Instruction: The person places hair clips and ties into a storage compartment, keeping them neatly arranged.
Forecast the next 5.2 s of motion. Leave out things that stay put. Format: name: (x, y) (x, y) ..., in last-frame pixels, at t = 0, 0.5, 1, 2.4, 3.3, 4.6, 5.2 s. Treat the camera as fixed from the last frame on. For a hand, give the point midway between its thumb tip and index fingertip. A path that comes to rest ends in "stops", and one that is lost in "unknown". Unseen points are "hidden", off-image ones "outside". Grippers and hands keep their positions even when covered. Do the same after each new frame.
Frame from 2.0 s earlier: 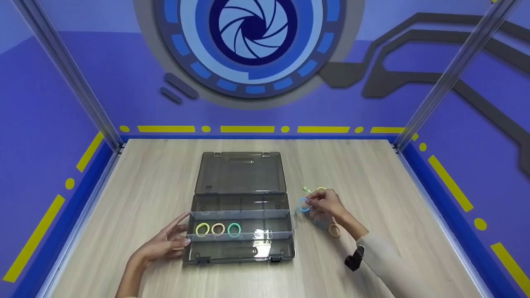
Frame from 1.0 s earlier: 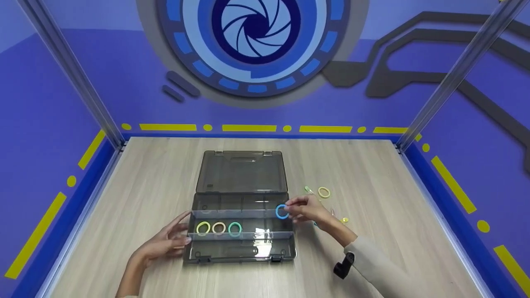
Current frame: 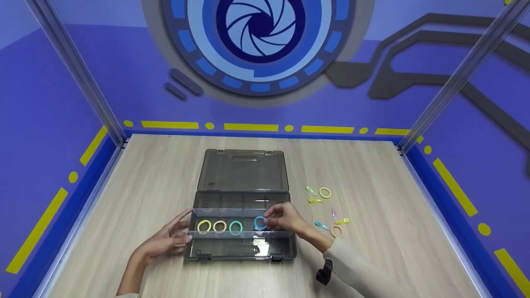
right hand: (268, 223) (263, 226) (262, 227) (319, 188) (333, 189) (333, 192) (321, 191)

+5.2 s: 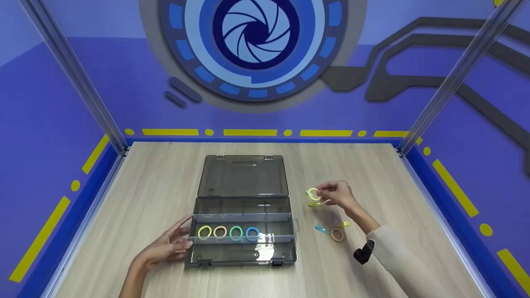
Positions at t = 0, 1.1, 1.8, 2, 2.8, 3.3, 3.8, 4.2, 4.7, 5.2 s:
pale yellow hair tie: (315, 194) (278, 218) (269, 228) (268, 229) (265, 233) (260, 232) stops
right hand: (320, 194) (284, 217) (276, 227) (275, 228) (272, 230) (267, 231) (269, 230) (281, 219) (315, 216) (339, 225)

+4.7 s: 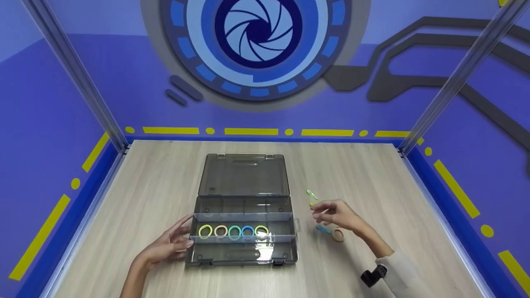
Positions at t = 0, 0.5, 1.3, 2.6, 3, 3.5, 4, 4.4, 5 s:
peach hair tie: (338, 235) (338, 235) (338, 235) (306, 217) (289, 217) (278, 222) (275, 227) stops
right hand: (316, 216) (340, 225) (343, 235) (310, 216) (295, 216) (284, 222) (280, 225) (277, 229) (283, 224)

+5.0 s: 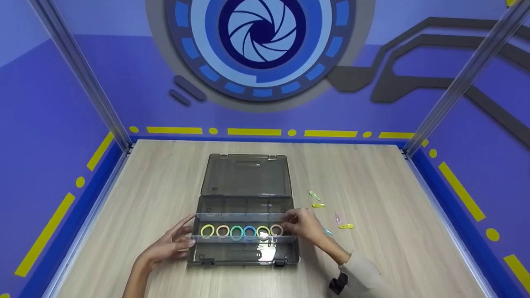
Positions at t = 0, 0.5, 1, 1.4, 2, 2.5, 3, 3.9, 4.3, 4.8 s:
blue snap hair clip: (327, 232) (327, 232) (327, 232) (323, 229) (321, 227) (322, 225) (310, 215) (258, 201) (242, 194) (228, 200)
right hand: (285, 225) (309, 218) (326, 229) (326, 233) (325, 230) (325, 226) (314, 217) (263, 203) (247, 197) (233, 202)

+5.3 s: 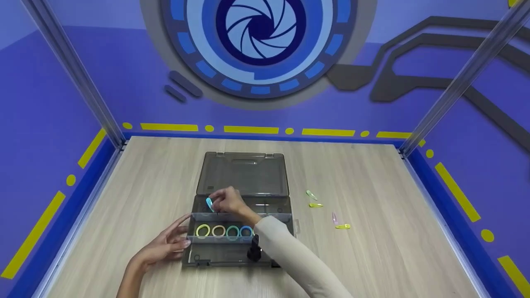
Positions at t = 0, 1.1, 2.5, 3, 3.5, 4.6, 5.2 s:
yellow snap hair clip: (316, 205) (316, 205) (316, 205) (316, 205) (314, 205) (317, 203) (301, 197)
right hand: (215, 206) (213, 211) (301, 192) (318, 205) (318, 209) (320, 207) (306, 200)

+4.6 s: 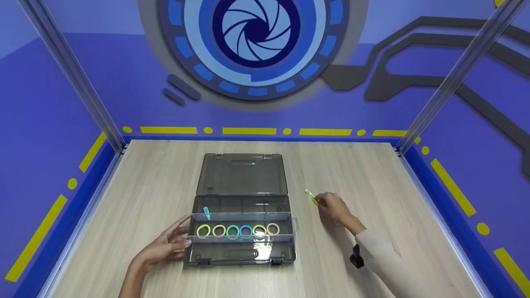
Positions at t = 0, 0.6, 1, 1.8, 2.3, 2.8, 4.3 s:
yellow snap hair clip: (316, 201) (300, 195) (284, 194) (253, 195) (237, 201) (227, 205) (226, 212)
right hand: (319, 205) (304, 198) (289, 197) (257, 197) (242, 202) (232, 208) (235, 209)

